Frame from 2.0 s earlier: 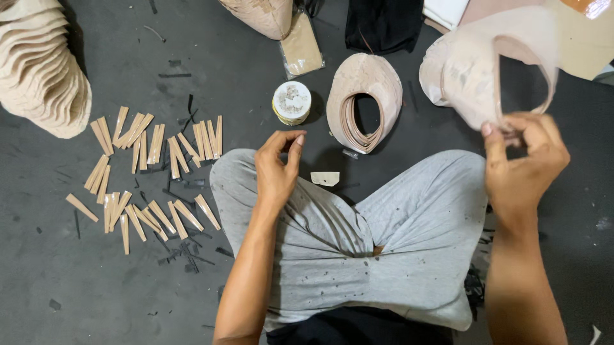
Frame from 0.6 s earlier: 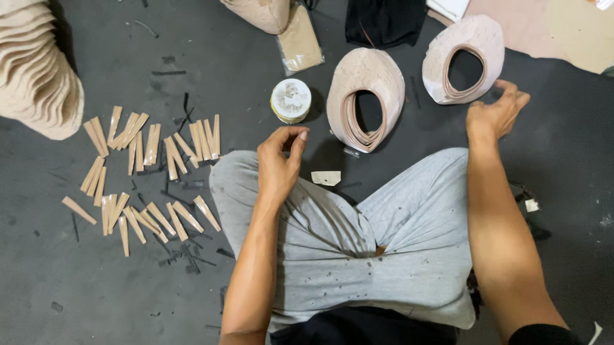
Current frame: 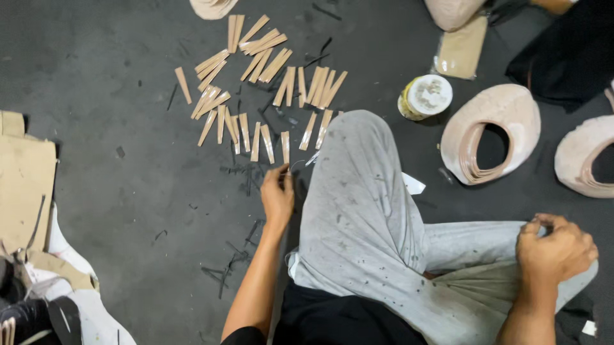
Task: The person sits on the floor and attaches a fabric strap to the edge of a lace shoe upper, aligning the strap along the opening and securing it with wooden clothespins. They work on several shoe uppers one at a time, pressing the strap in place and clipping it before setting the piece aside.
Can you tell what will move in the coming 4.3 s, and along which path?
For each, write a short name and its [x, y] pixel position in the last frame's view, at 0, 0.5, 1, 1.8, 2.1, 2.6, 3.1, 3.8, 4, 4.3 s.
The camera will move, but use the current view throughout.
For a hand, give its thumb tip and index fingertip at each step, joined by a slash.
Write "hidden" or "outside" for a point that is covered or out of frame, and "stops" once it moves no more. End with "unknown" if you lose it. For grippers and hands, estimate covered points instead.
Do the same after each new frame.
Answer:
pink lace shoe upper: [492, 129] [492, 129] [492, 129] [492, 129] [492, 129] [491, 131] [503, 151] [512, 160] [567, 158] [559, 154]
tan tapered strap: [285, 147] [286, 142] [461, 214] [484, 176] [481, 173] [489, 175] [513, 196] [529, 201] [603, 231] [589, 242]
left hand: [288, 169]/[287, 162] [292, 153]/[286, 152] [430, 212]/[436, 201] [430, 173]/[421, 155] [432, 175]/[422, 156] [433, 174]/[425, 155] [427, 180]/[434, 158] [431, 162]/[445, 156] [420, 166]/[423, 154] [445, 192]/[454, 173]
right hand: [543, 237]/[540, 229] [505, 232]/[508, 227] [440, 226]/[452, 201] [464, 171]/[483, 165] [465, 168]/[487, 161] [473, 165]/[499, 155] [493, 181]/[520, 179] [501, 192]/[528, 185] [550, 212]/[580, 210] [540, 216]/[567, 212]

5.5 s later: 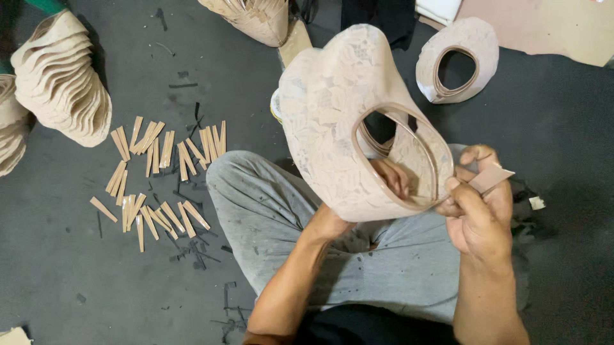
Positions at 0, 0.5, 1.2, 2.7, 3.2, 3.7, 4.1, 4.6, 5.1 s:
pink lace shoe upper: [363, 125] [587, 167] [575, 137] [366, 147] [347, 182] [353, 186] [351, 190] [343, 187] [342, 187]
pink lace shoe upper: hidden [364, 135] [371, 103] [361, 99] stops
tan tapered strap: [485, 180] hidden hidden [433, 216] [471, 176] [453, 185] [450, 184] [429, 180] [428, 179]
left hand: [378, 200]/[387, 195] [353, 132]/[386, 127] [342, 135]/[356, 132] [355, 223]/[360, 190] [350, 195]/[348, 169] [357, 195]/[354, 169] [359, 200]/[354, 171] [363, 205]/[350, 179] [362, 206]/[350, 180]
right hand: [455, 181]/[463, 160] outside/[587, 181] [552, 208]/[569, 194] [391, 221]/[395, 205] [464, 172]/[436, 172] [424, 193]/[426, 175] [422, 188]/[418, 172] [403, 189]/[406, 174] [400, 189]/[403, 174]

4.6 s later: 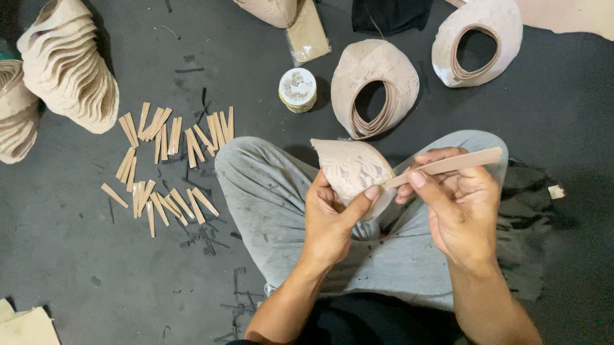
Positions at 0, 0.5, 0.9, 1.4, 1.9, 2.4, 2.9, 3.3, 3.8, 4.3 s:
pink lace shoe upper: [354, 173] [353, 173] [353, 174] [354, 173] [351, 172] [346, 174] [343, 173] [349, 175] [338, 175] [334, 171]
tan tapered strap: [444, 167] [443, 166] [442, 167] [441, 168] [440, 169] [434, 169] [436, 175] [421, 167] [396, 148] [382, 159]
left hand: [374, 192]/[361, 166] [373, 193]/[361, 167] [375, 192]/[362, 168] [377, 192]/[355, 161] [383, 191]/[359, 163] [382, 195]/[364, 173] [376, 194]/[357, 171] [381, 204]/[372, 182] [367, 188]/[362, 176] [370, 193]/[365, 186]
right hand: [417, 176]/[420, 160] [413, 176]/[417, 161] [412, 175]/[415, 161] [407, 177]/[414, 163] [405, 178]/[411, 165] [400, 182]/[403, 165] [408, 180]/[408, 165] [398, 180]/[392, 173] [412, 178]/[417, 169] [388, 189]/[392, 175]

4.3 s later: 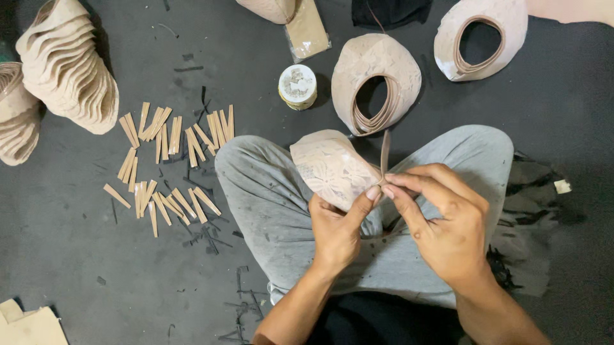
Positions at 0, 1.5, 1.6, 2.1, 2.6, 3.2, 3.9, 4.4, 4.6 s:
pink lace shoe upper: [336, 170] [480, 118] [475, 123] [448, 216] [381, 275] [412, 288] [409, 283] stops
tan tapered strap: [385, 156] [377, 216] [392, 205] [388, 223] [385, 238] [389, 227] [386, 216] stops
left hand: [373, 191]/[368, 184] [360, 188]/[368, 169] [362, 188]/[369, 171] [358, 181]/[363, 176] [340, 227]/[347, 223] [365, 224]/[366, 216] stops
right hand: [390, 187]/[394, 173] [461, 195]/[463, 175] [459, 196]/[461, 173] [451, 227]/[423, 215] [408, 303]/[410, 248] [409, 249]/[417, 226] [407, 235]/[416, 222] stops

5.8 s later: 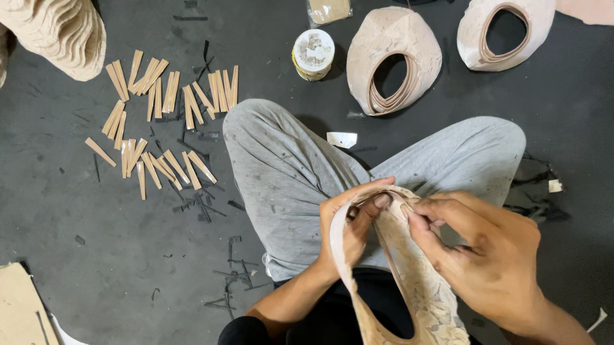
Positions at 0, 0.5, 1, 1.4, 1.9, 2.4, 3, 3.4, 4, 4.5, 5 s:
pink lace shoe upper: [403, 268] [404, 269] [401, 266] [402, 265] [403, 256] [390, 228] [409, 229] [385, 221] [387, 217] [398, 166] [405, 142]
tan tapered strap: [399, 195] [399, 194] [404, 194] [401, 183] [398, 172] [396, 163] hidden hidden hidden hidden hidden
left hand: [387, 199]/[391, 181] [387, 201]/[389, 187] [386, 197]/[389, 187] [382, 202]/[385, 190] [376, 199]/[381, 184] [370, 176]/[374, 174] [362, 174]/[367, 166] [356, 168]/[361, 166] [363, 178]/[368, 168] [352, 151]/[365, 155] [376, 167]/[381, 161]
right hand: [413, 214]/[425, 207] [408, 209]/[426, 198] [401, 199]/[438, 144] [404, 196]/[412, 137] [412, 180]/[413, 131] [414, 161]/[410, 135] [385, 180]/[388, 142] [386, 172]/[386, 139] [384, 171]/[384, 170] [426, 162]/[422, 150] [426, 167]/[414, 152]

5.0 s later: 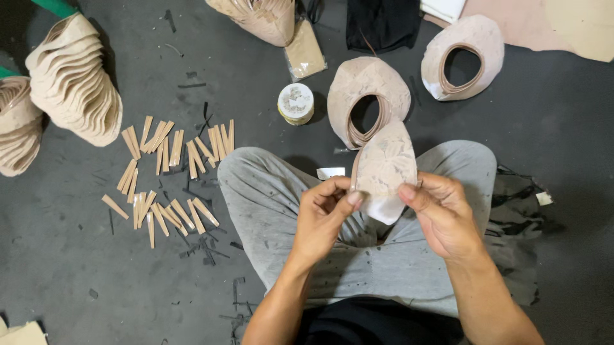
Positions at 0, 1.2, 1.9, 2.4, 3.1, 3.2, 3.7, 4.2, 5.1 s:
pink lace shoe upper: [384, 171] [375, 182] [380, 173] [385, 153] [368, 154] [397, 108] [454, 89] [463, 53] [442, 65]
tan tapered strap: hidden hidden hidden hidden [338, 167] [349, 160] hidden hidden hidden
tan tapered strap: [205, 212] [205, 212] [205, 212] [205, 212] [205, 212] [205, 212] [205, 212] [205, 212] [224, 205]
left hand: [359, 196]/[363, 190] [359, 204]/[360, 203] [351, 205]/[351, 205] [338, 193]/[357, 189] [324, 168]/[327, 158] [329, 167]/[328, 149] [312, 186]/[300, 157] [245, 209]/[228, 190] [233, 211]/[222, 213]
right hand: [407, 192]/[395, 179] [380, 205]/[372, 194] [376, 217]/[370, 199] [367, 232]/[368, 213] [473, 245]/[494, 231] [398, 250]/[401, 229] [429, 138]/[439, 133] [457, 88]/[464, 70] [421, 160]/[421, 156]

